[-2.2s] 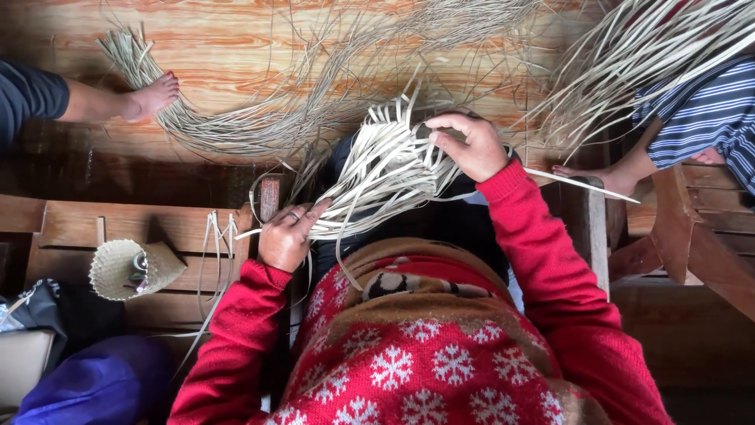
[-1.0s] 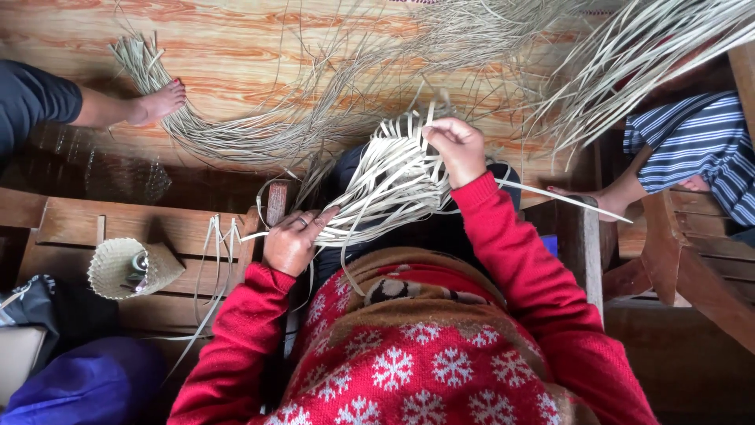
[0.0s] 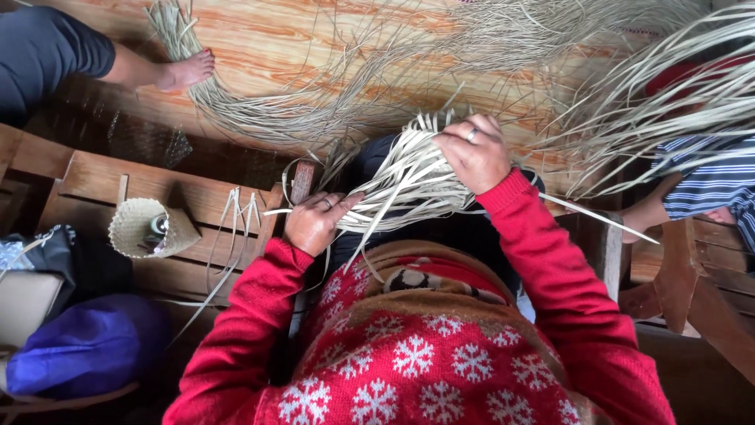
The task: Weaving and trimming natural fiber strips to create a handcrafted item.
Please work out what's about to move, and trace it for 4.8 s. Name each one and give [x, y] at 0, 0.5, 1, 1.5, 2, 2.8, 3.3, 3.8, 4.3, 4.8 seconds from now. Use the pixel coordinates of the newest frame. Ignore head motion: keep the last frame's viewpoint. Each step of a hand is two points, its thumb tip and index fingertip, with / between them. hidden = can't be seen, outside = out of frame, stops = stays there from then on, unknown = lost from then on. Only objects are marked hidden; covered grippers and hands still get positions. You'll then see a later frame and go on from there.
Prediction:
partly woven fiber basket: [419, 175] [411, 176] [414, 174] [432, 141] [449, 127] [447, 163] [434, 179] [453, 149] [446, 132] [396, 194]
bundle of long fiber strips: hidden hidden hidden hidden hidden hidden hidden [225, 6] [244, 23] [298, 39]
left hand: [342, 207]/[360, 198] [343, 207]/[360, 197] [338, 208]/[349, 197] [359, 178]/[376, 156] [362, 175]/[377, 154] [384, 233]/[369, 222] [383, 228]/[377, 217] outside outside [372, 226]/[365, 218]
right hand: [440, 137]/[437, 143] [420, 148]/[425, 154] [434, 136]/[427, 139] [441, 161]/[439, 158] [396, 154]/[394, 133] [383, 215]/[382, 208] unknown

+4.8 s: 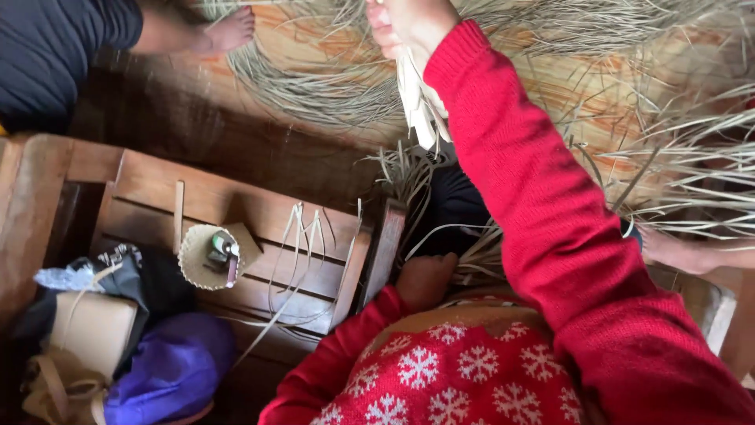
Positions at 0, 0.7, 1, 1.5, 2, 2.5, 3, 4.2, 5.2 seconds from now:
partly woven fiber basket: [486, 248] [486, 249] [483, 256] [526, 240] [557, 223] [558, 200] [492, 172] [525, 191] [533, 195]
bundle of long fiber strips: [415, 83] [375, 127] [286, 116] hidden hidden hidden hidden hidden hidden
black-handled scissors: hidden hidden hidden hidden hidden hidden [573, 277] [586, 314] [653, 325]
left hand: [455, 280]/[449, 269] [458, 276]/[451, 263] [455, 275]/[451, 263] [442, 268]/[444, 252] [443, 268]/[446, 256] [457, 243]/[453, 227] [431, 227]/[423, 212] [443, 249]/[442, 238] [444, 258]/[441, 246]
right hand: outside/[380, 10] [311, 28]/[328, 65] [290, 87]/[292, 93] [493, 218]/[485, 198] [464, 256]/[463, 234] [502, 258]/[501, 223] [586, 340]/[588, 334] [578, 330]/[586, 308] [619, 345]/[639, 312]

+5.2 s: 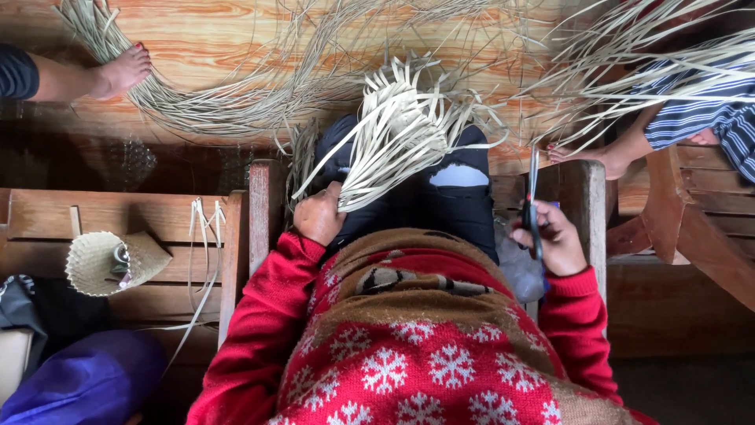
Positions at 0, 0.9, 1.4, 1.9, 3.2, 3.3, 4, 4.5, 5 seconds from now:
partly woven fiber basket: [401, 128] [396, 150] [396, 144] [402, 110] [388, 119] [388, 119] [389, 123] [395, 133] [393, 134]
black-handled scissors: [531, 207] [439, 149] [457, 164] [396, 200] [391, 206] [392, 206] [436, 207] [444, 211] [444, 211]
left hand: [342, 210]/[336, 200] [333, 223]/[333, 214] [332, 222]/[329, 210] [346, 173]/[346, 169] [334, 191]/[334, 183] [334, 189]/[333, 182] [333, 196]/[331, 190] [341, 214]/[341, 203] [340, 213]/[342, 206]
right hand: [510, 237]/[520, 202] [444, 179]/[440, 159] [464, 195]/[456, 174] [410, 229]/[401, 193] [390, 232]/[385, 215] [389, 234]/[389, 218] [448, 198]/[448, 200] [449, 159]/[446, 163] [440, 134]/[412, 118]

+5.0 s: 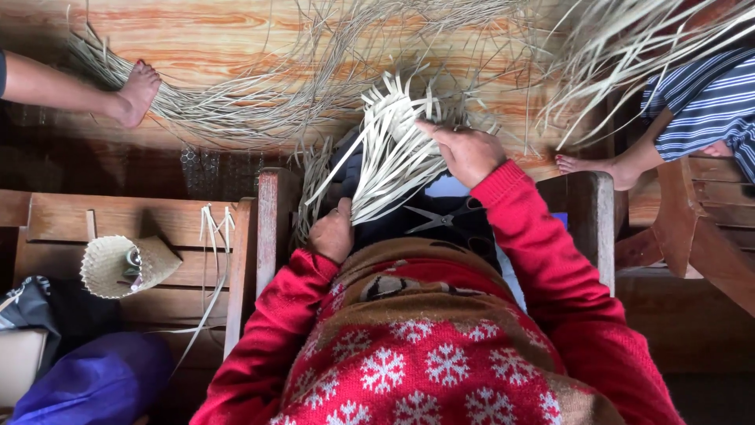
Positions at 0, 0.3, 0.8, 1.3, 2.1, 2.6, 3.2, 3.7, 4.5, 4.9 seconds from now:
right hand: [444, 142]/[417, 126] [441, 131]/[421, 124] [438, 105]/[415, 97] [433, 109]/[416, 101] [424, 109]/[425, 109] [424, 82]/[430, 92] [408, 63]/[411, 56] [416, 66]/[417, 54] [419, 60]/[421, 51] [421, 59]/[424, 51]

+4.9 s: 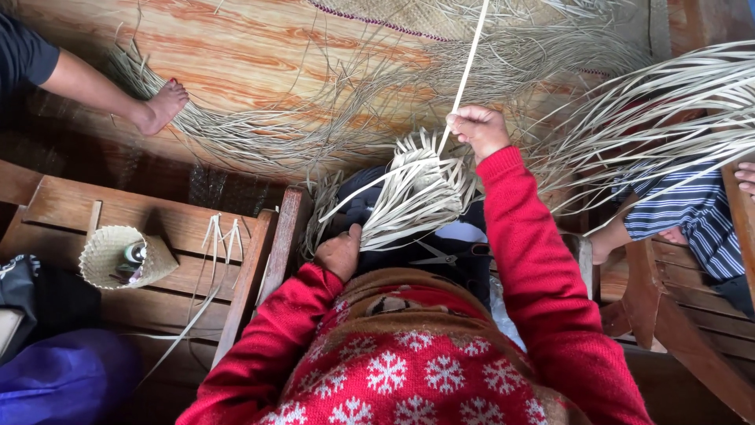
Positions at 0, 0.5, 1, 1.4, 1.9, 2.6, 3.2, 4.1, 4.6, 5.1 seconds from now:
left hand: [351, 240]/[354, 238] [353, 238]/[355, 239] [356, 236]/[355, 241] [360, 238]/[358, 242] [375, 246]/[370, 246] [370, 247]/[369, 245] [359, 236]/[357, 240] [350, 235]/[355, 240] [354, 234]/[359, 239] [360, 236]/[361, 237]
right hand: [446, 119]/[449, 113] [442, 120]/[444, 116] [443, 122]/[445, 118] [452, 123]/[453, 119] [464, 126]/[466, 123] [462, 133]/[465, 123] [464, 133]/[469, 124] [406, 183]/[412, 190] [407, 183]/[412, 188] [413, 189]/[416, 191]

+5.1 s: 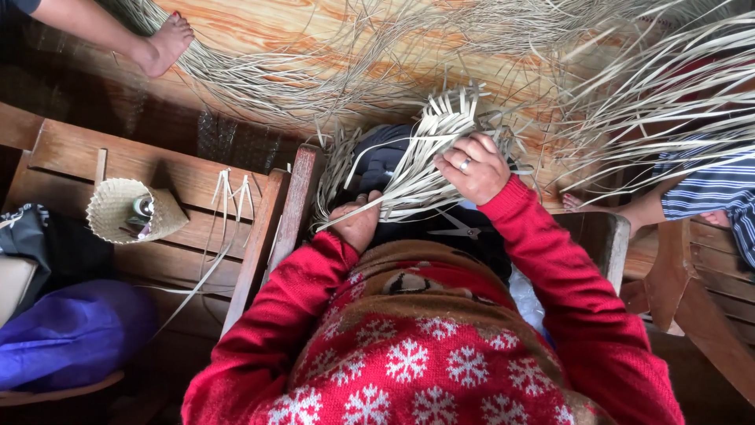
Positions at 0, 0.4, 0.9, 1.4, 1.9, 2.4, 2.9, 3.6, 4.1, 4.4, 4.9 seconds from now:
partly woven fiber basket: [434, 156] [435, 154] [434, 156] [434, 155] [434, 155] [451, 152] stops
right hand: [437, 158]/[440, 160] [438, 156]/[444, 163] [438, 157]/[446, 166] [438, 156]/[445, 165] [438, 153]/[442, 161] [500, 87]/[508, 80] [503, 83]/[513, 76] [477, 91]/[487, 79] [495, 88]/[507, 76] stops

